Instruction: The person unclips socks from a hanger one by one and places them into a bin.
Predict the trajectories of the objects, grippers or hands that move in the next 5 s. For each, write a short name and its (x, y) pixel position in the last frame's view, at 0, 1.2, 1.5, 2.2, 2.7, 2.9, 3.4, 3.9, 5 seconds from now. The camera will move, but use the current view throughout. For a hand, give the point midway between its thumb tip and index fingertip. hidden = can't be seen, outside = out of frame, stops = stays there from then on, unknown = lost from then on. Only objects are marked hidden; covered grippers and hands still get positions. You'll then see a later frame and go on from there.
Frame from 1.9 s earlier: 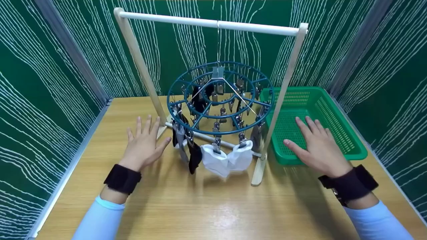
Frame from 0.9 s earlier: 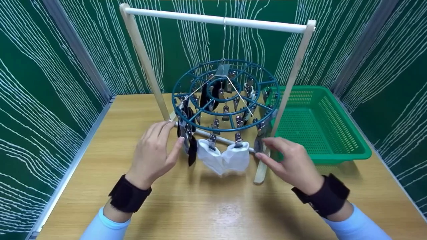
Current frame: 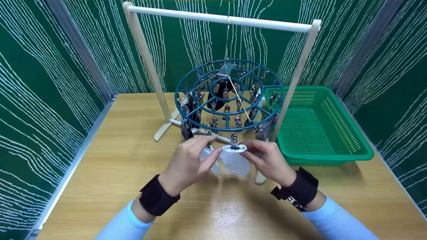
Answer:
white sock: (236, 162) (234, 164) (234, 163) (237, 165) (239, 167) (242, 168) (261, 161) (286, 141) (306, 100)
left hand: (228, 143) (247, 141) (247, 141) (246, 141) (243, 140) (242, 139) (236, 137) (234, 137) (233, 136)
right hand: (248, 149) (246, 155) (241, 161) (243, 163) (247, 168) (252, 169) (269, 160) (294, 141) (313, 97)

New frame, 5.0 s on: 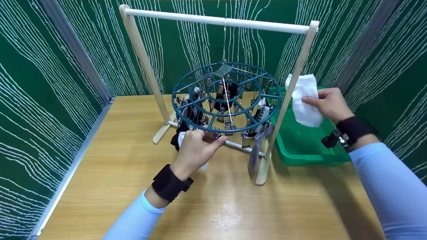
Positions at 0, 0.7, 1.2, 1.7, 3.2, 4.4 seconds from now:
white sock: (305, 101) (298, 126) (298, 133) hidden (318, 140) (318, 140)
left hand: (232, 138) (231, 137) (231, 137) (229, 137) (224, 140) (203, 122)
right hand: (311, 97) (302, 119) (305, 124) unknown

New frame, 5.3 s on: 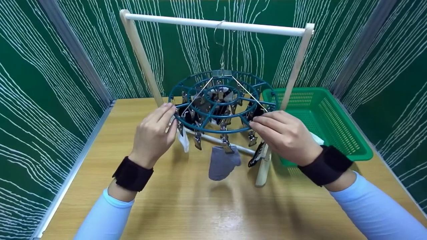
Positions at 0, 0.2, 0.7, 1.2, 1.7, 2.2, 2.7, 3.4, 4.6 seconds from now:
left hand: (184, 112) (185, 114) (224, 141) (232, 140) (235, 141) (235, 141) (236, 141) (238, 140) (236, 137)
right hand: (261, 124) (260, 123) (258, 124) (257, 124) (258, 127) (257, 152) (243, 163) (232, 161) (240, 168)

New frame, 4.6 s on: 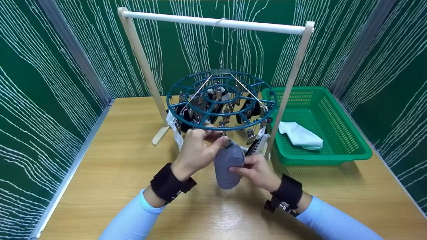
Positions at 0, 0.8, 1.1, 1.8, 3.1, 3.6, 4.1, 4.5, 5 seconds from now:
gray sock: (228, 165) (240, 175) (253, 166) (299, 126) (296, 123) (301, 132) (303, 136) stops
right hand: (239, 167) (252, 173) (264, 165) (311, 121) (298, 116) (307, 122) (319, 130) (312, 118) (304, 105)

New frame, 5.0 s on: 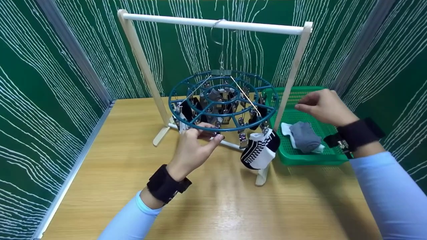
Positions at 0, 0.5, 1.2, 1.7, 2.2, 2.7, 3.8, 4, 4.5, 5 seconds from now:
left hand: (229, 133) (228, 133) (216, 138) (221, 122) (203, 117) (192, 112) (227, 141) (231, 139) (234, 140) (234, 141)
right hand: (304, 106) (289, 111) (269, 118) (263, 122) (261, 121) (263, 122) (259, 121) (259, 121) (258, 123) (265, 126)

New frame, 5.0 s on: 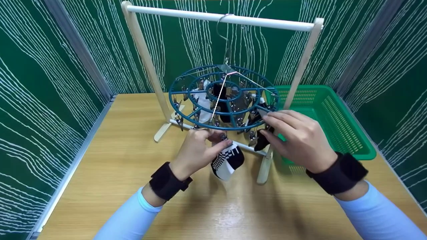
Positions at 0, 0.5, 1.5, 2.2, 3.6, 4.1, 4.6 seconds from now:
black-and-white patterned sock: (227, 161) (227, 161) (229, 158) (229, 160) (258, 163) (290, 140) (315, 117)
left hand: (237, 139) (237, 138) (238, 137) (236, 135) (231, 134) stops
right hand: (269, 124) (262, 158) (238, 157) (241, 156) (272, 157) (303, 133) (329, 108)

